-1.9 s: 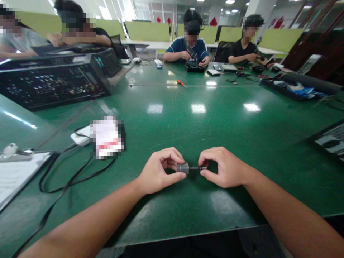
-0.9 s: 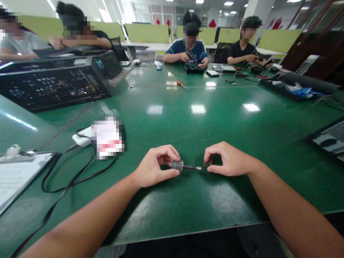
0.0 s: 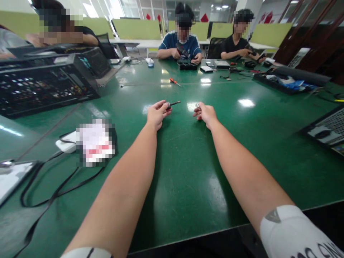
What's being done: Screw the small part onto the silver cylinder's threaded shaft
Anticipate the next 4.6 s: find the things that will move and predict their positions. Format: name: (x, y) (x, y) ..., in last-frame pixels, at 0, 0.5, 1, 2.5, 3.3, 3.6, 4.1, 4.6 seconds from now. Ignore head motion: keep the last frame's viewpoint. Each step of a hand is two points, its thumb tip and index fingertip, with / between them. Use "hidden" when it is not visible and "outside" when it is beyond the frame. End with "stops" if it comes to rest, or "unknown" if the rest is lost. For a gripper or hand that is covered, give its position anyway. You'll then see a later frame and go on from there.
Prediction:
silver cylinder with threaded shaft: (169, 105) (173, 106) (175, 107) (183, 133) (181, 178) stops
small dark coil spring: (197, 107) (186, 106) (185, 107) (189, 132) (189, 177) stops
left hand: (167, 104)/(166, 101) (172, 106)/(170, 102) (175, 107)/(173, 103) (184, 141)/(178, 132) (179, 187)/(176, 179) (181, 187)/(178, 176) (181, 187)/(176, 179) (181, 187)/(175, 180)
right hand: (198, 101)/(197, 109) (186, 108)/(186, 105) (187, 105)/(188, 104) (199, 110)/(198, 113) (193, 188)/(191, 176) (191, 184)/(189, 174) (191, 184)/(192, 177) (191, 183)/(193, 178)

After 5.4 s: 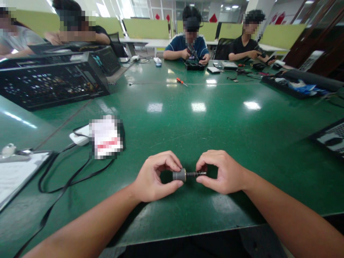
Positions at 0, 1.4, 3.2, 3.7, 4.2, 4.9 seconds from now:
silver cylinder with threaded shaft: (183, 175) (178, 172) hidden hidden (166, 92) (175, 114)
small dark coil spring: (197, 173) (203, 171) hidden hidden hidden (191, 113)

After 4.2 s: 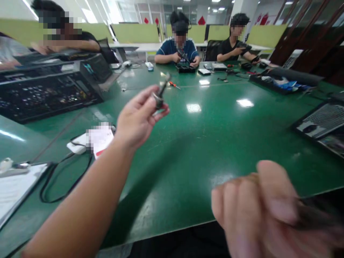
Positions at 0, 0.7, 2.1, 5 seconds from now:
silver cylinder with threaded shaft: (160, 97) (170, 116) (174, 121) (184, 164)
small dark coil spring: hidden (185, 114) (178, 119) (191, 163)
left hand: (152, 98)/(152, 90) (171, 120)/(169, 112) (177, 127)/(173, 120) (184, 173)/(177, 163)

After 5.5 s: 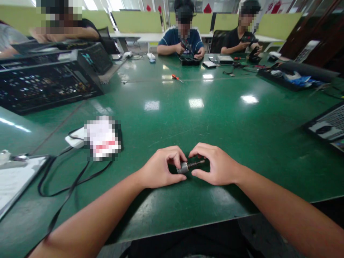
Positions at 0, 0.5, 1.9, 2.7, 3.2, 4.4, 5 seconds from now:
silver cylinder with threaded shaft: (186, 167) (185, 167) (182, 163) (156, 118) (170, 107) (178, 108) (181, 110)
small dark coil spring: (193, 164) (194, 165) (202, 162) hidden hidden (184, 108) (186, 109)
left hand: (187, 178)/(177, 172) (184, 173)/(187, 163) (182, 170)/(184, 163) (159, 124)/(157, 118) (172, 112)/(167, 105) (180, 114)/(176, 106) (183, 116)/(177, 109)
right hand: (194, 172)/(190, 161) (192, 170)/(191, 168) (200, 166)/(200, 164) (209, 123)/(210, 120) (191, 105)/(192, 102) (181, 108)/(183, 108) (188, 104)/(189, 103)

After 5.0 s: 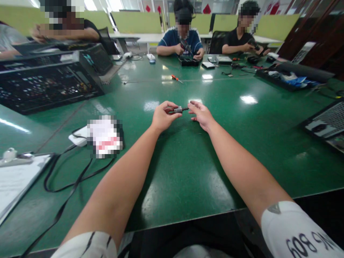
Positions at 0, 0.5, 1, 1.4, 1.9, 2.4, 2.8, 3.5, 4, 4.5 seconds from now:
silver cylinder with threaded shaft: (181, 110) (185, 167) (185, 167) (187, 166) (187, 167) (187, 166) (186, 165) (186, 166) (185, 166) (171, 141)
small dark coil spring: (185, 109) (193, 168) (191, 167) (193, 167) (195, 167) (197, 165) (199, 164) (204, 164) (207, 163) hidden
left hand: (182, 116)/(176, 109) (186, 174)/(179, 169) (183, 174)/(174, 174) (185, 173)/(177, 174) (185, 173)/(177, 174) (184, 171)/(176, 173) (183, 171)/(175, 172) (183, 171)/(174, 173) (183, 171)/(173, 172) (171, 146)/(165, 137)
right hand: (187, 104)/(188, 103) (207, 137)/(199, 147) (196, 177)/(189, 162) (195, 175)/(193, 168) (196, 174)/(195, 170) (199, 171)/(198, 168) (202, 170)/(201, 167) (205, 169)/(204, 167) (207, 168)/(206, 166) (199, 144)/(198, 137)

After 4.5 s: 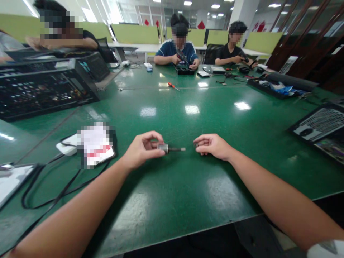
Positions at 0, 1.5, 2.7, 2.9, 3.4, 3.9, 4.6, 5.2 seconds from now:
silver cylinder with threaded shaft: (167, 148) (179, 113) (178, 165) (180, 166) (181, 168) (184, 177) (184, 175) (181, 172)
small dark coil spring: hidden (183, 114) (185, 166) (187, 166) (188, 166) (192, 176) (192, 174) (196, 171)
left hand: (167, 153)/(161, 144) (179, 117)/(175, 110) (180, 171)/(173, 167) (180, 174)/(174, 170) (183, 176)/(177, 171) (185, 187)/(181, 180) (184, 183)/(179, 178) (181, 180)/(177, 175)
right hand: (196, 150)/(194, 143) (180, 109)/(184, 111) (192, 164)/(187, 156) (191, 172)/(186, 163) (189, 173)/(188, 168) (191, 182)/(193, 178) (193, 180)/(194, 177) (196, 177)/(197, 174)

